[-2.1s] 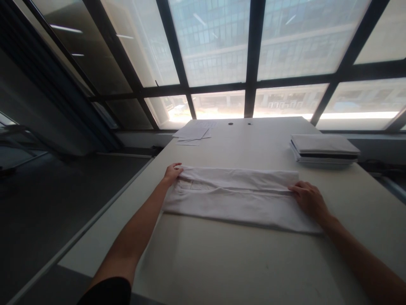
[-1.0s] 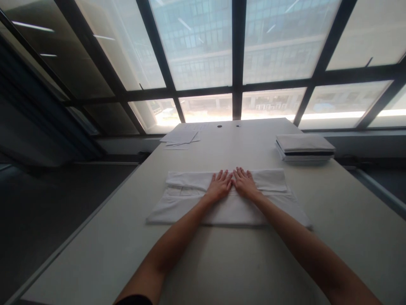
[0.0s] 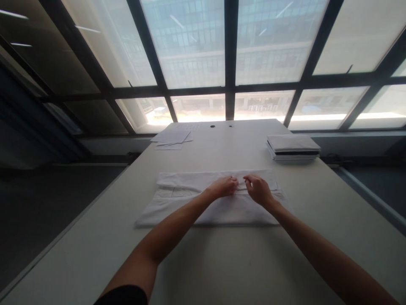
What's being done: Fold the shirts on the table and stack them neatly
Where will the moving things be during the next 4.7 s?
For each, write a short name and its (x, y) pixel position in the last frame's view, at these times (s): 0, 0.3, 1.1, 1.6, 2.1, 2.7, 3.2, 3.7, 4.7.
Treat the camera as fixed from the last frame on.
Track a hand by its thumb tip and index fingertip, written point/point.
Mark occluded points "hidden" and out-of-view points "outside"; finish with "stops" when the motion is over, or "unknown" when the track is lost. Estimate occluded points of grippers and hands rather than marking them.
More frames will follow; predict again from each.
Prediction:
left hand: (234, 189)/(237, 188) (233, 174)/(234, 174) (236, 174)/(242, 159) (230, 165)/(237, 156) (229, 162)/(236, 154) (231, 168)/(238, 161) (230, 182)/(235, 173) (228, 182)/(235, 174) (230, 186)/(238, 179)
right hand: (247, 181)/(243, 179) (241, 191)/(235, 188) (243, 171)/(244, 166) (244, 171)/(247, 164) (245, 176)/(238, 174) (238, 183)/(232, 177) (255, 178)/(255, 168) (274, 176)/(264, 172) (271, 169)/(270, 168)

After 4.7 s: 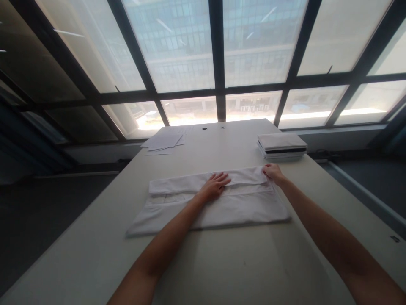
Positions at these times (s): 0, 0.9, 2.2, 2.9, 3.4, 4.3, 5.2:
left hand: (223, 188)/(231, 180) (229, 192)/(234, 184) (234, 179)/(233, 168) (171, 184)/(168, 177) (154, 178)/(153, 174) (211, 187)/(212, 178) (190, 174)/(193, 173)
right hand: (263, 168)/(262, 167) (232, 169)/(232, 163) (232, 170)/(232, 165) (229, 174)/(231, 167) (229, 174)/(233, 167) (215, 183)/(215, 174) (250, 178)/(253, 171)

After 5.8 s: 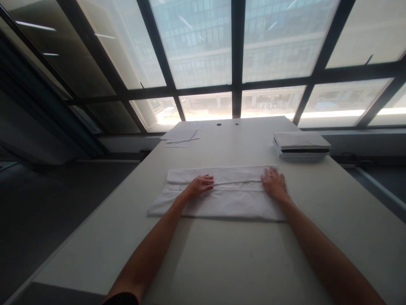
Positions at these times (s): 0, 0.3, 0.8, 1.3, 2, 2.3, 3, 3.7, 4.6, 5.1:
right hand: (263, 176)/(266, 169) (264, 176)/(266, 169) (266, 176)/(266, 171) (267, 176)/(264, 173) (266, 176)/(264, 173) (266, 176)/(264, 173) (265, 178)/(265, 172) (224, 187)/(228, 176) (268, 179)/(267, 172) (276, 181)/(273, 183)

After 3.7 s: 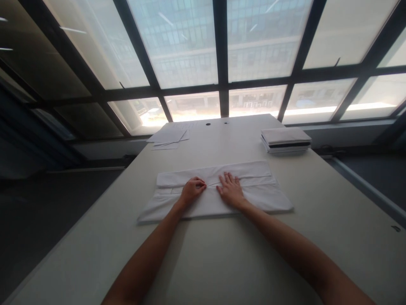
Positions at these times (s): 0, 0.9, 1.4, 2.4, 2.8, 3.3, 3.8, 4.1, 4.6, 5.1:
left hand: (206, 186)/(206, 187) (205, 186)/(206, 187) (205, 186)/(206, 187) (203, 185)/(205, 187) (202, 184)/(204, 188) (212, 188)/(214, 180) (212, 188)/(213, 179) (212, 188)/(213, 179) (206, 184)/(208, 177) (205, 186)/(208, 180)
right hand: (218, 187)/(220, 176) (259, 174)/(258, 169) (267, 176)/(264, 178) (266, 176)/(265, 179) (267, 177)/(265, 179) (219, 171)/(220, 163) (254, 166)/(258, 159) (258, 164)/(265, 158) (214, 185)/(216, 175) (214, 187)/(215, 177)

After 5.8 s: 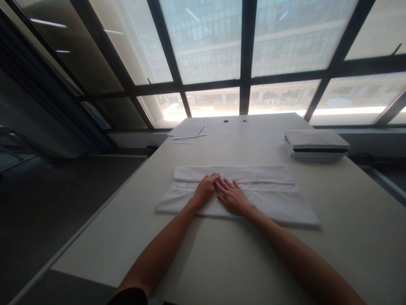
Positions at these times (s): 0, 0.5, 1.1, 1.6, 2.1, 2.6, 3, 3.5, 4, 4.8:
white shirt: (232, 191) (232, 191) (235, 193) (237, 192) (246, 194) stops
left hand: (214, 182)/(222, 177) (209, 181)/(210, 173) (175, 185)/(174, 181) (177, 184)/(176, 183) (200, 178)/(197, 164) (220, 185)/(221, 183) (216, 177)/(217, 169) (213, 187)/(216, 178) (226, 216)/(229, 196) (228, 240)/(236, 211)

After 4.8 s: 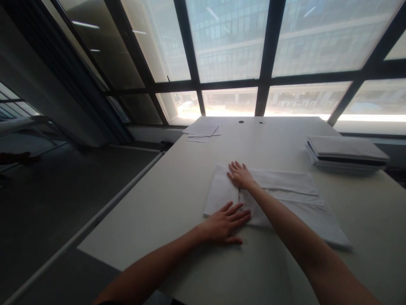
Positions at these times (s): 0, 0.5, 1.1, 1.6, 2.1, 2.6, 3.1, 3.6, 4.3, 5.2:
white shirt: (269, 201) (269, 202) (263, 197) (261, 196) (264, 195) (248, 194) (249, 194) (248, 193) (245, 192) (244, 194)
left hand: (244, 246)/(253, 217) (230, 175)/(231, 169) (241, 187)/(240, 177) (240, 186)/(241, 177) unknown
right hand: (228, 173)/(229, 165) (234, 171)/(233, 162) (307, 177)/(309, 171) (312, 188)/(319, 192) (317, 189)/(310, 181) (261, 184)/(262, 176) (270, 189)/(266, 185) (284, 228)/(277, 206) (272, 223)/(261, 209) (290, 229)/(282, 204)

